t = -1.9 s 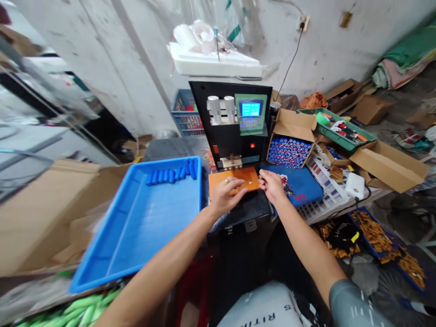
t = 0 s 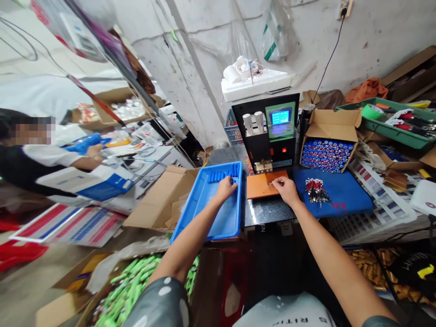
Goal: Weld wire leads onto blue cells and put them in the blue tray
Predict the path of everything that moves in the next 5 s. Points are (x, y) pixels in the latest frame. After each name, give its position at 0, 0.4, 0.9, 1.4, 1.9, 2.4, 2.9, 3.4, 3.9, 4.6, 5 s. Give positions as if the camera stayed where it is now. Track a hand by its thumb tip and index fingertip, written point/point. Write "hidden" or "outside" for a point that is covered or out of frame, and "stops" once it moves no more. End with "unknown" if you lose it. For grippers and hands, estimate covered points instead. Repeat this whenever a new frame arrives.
blue cylindrical cell: (232, 182) (254, 178) (266, 178) stops
red and black wire lead: (271, 183) (272, 183) (272, 182) (272, 180) (271, 175) (269, 176) (269, 175) (269, 175) (268, 175) (271, 179) (271, 182)
left hand: (234, 184)/(234, 180) (256, 181)/(258, 179) (269, 183)/(267, 181) (269, 183)/(268, 183) (271, 182)/(271, 180) (270, 182)/(271, 179) (271, 182)/(271, 178) (271, 181)/(271, 179) (270, 182)/(269, 180) (263, 182)/(262, 183) (269, 191)/(269, 192)
right hand: (273, 182)/(274, 183) (274, 181)/(274, 182) (274, 179)/(275, 182) (275, 178)/(275, 180) (271, 174)/(270, 176) (268, 174)/(268, 176) (268, 175)/(268, 176) (269, 174)/(268, 176) (268, 175)/(269, 176) (272, 179)/(274, 184) (272, 179)/(274, 182)

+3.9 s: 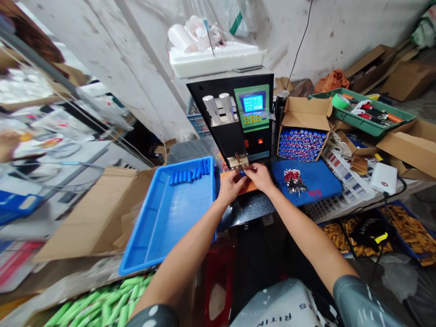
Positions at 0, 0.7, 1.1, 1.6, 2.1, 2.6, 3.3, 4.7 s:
red and black wire lead: (245, 170) (248, 174) (248, 178) (247, 184) (247, 184) (251, 179) (249, 175) (245, 170)
left hand: (247, 178)/(247, 175) (239, 179)/(239, 180) (247, 187)/(247, 189) (247, 186)/(247, 188) (245, 188)/(246, 188) (247, 190)/(252, 179) (247, 180)/(247, 177) (249, 178)/(246, 176)
right hand: (244, 170)/(246, 172) (249, 175)/(252, 179) (249, 174)/(251, 177) (247, 183)/(247, 183) (247, 184)/(249, 184) (253, 177)/(254, 180) (251, 173)/(254, 177) (247, 170)/(246, 173)

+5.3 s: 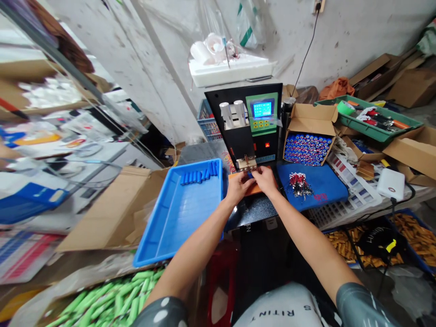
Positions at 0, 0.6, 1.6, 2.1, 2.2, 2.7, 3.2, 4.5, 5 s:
blue cylindrical cell: (249, 176) (248, 177) (290, 140) (293, 140) (293, 141) hidden hidden hidden hidden
red and black wire lead: (251, 172) (250, 172) (292, 138) hidden hidden hidden hidden hidden hidden
red and black wire lead: hidden hidden hidden hidden hidden hidden (300, 178) (263, 177) (265, 176)
left hand: (255, 179)/(253, 176) (255, 180)/(252, 177) (294, 141)/(290, 142) (295, 142)/(295, 136) (296, 144)/(296, 135) (298, 153)/(299, 140) (271, 191)/(275, 191) (263, 175)/(262, 179) (251, 187)/(246, 192)
right hand: (253, 172)/(253, 175) (252, 172)/(253, 175) (316, 174)/(310, 181) (316, 174)/(309, 180) (316, 174)/(310, 180) (315, 174)/(310, 178) (301, 176)/(302, 179) (264, 172)/(266, 174) (265, 173)/(268, 175)

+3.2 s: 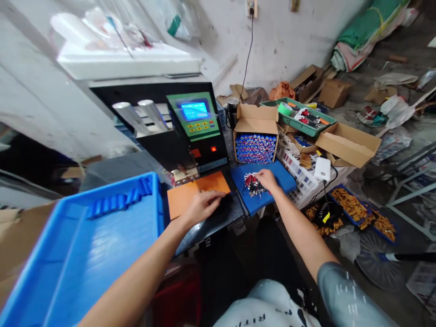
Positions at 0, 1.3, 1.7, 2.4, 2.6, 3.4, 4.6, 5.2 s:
blue cylindrical cell: hidden hidden hidden (150, 203) (155, 207) (194, 187) stops
red and black wire lead: (255, 177) (208, 185) (212, 183) (212, 185) (212, 185) (212, 183) (198, 180) (197, 180)
left hand: (221, 198)/(226, 196) (205, 184)/(207, 187) (195, 199)/(188, 207) (158, 207)/(160, 194) (164, 206)/(164, 200) (200, 189)/(194, 194) (199, 189)/(200, 186) (199, 189)/(200, 185)
right hand: (255, 175)/(256, 178) (206, 180)/(213, 181) (209, 181)/(217, 181) (209, 183)/(216, 184) (210, 183)/(215, 184) (212, 182)/(215, 184) (196, 180)/(199, 183) (196, 180)/(199, 183)

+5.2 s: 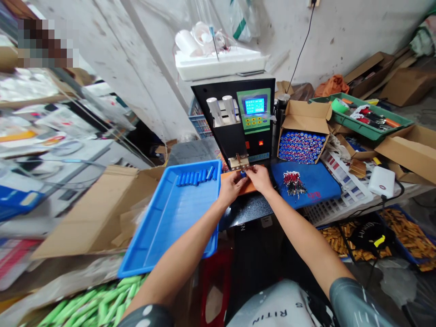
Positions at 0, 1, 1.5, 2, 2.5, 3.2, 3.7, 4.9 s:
red and black wire lead: (245, 170) (247, 172) (241, 185) (251, 180) (250, 181) (247, 174) (246, 171) (245, 170)
right hand: (245, 169)/(246, 173) (247, 173)/(248, 177) (238, 182)/(243, 188) (248, 173)/(254, 179) (250, 172)/(252, 176) (248, 168)/(250, 174) (247, 169)/(247, 175) (244, 170)/(245, 175)

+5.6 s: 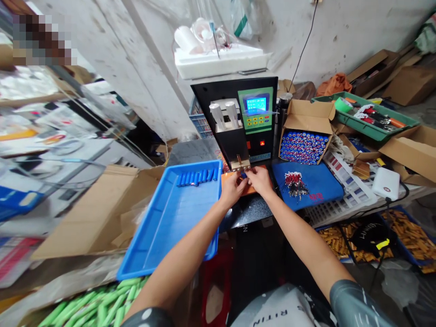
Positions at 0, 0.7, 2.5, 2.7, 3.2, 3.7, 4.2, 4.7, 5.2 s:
blue cylindrical cell: (243, 175) (257, 178) (285, 140) hidden hidden hidden hidden hidden hidden
red and black wire lead: (246, 171) (258, 174) hidden hidden hidden hidden hidden hidden hidden
red and black wire lead: hidden hidden hidden hidden (292, 176) (306, 163) (263, 180) (249, 182) (255, 177)
left hand: (247, 179)/(247, 176) (263, 184)/(259, 184) (289, 145)/(286, 130) (295, 158)/(295, 145) (256, 196)/(259, 194) (254, 193)/(258, 190) (256, 188)/(257, 184) (250, 183)/(250, 185) (210, 166)/(214, 168)
right hand: (245, 170)/(247, 176) (319, 168)/(314, 175) (316, 173)/(311, 178) (313, 173)/(310, 177) (294, 174)/(295, 174) (306, 159)/(306, 161) (263, 175)/(265, 176) (251, 180)/(253, 180) (252, 174)/(256, 176)

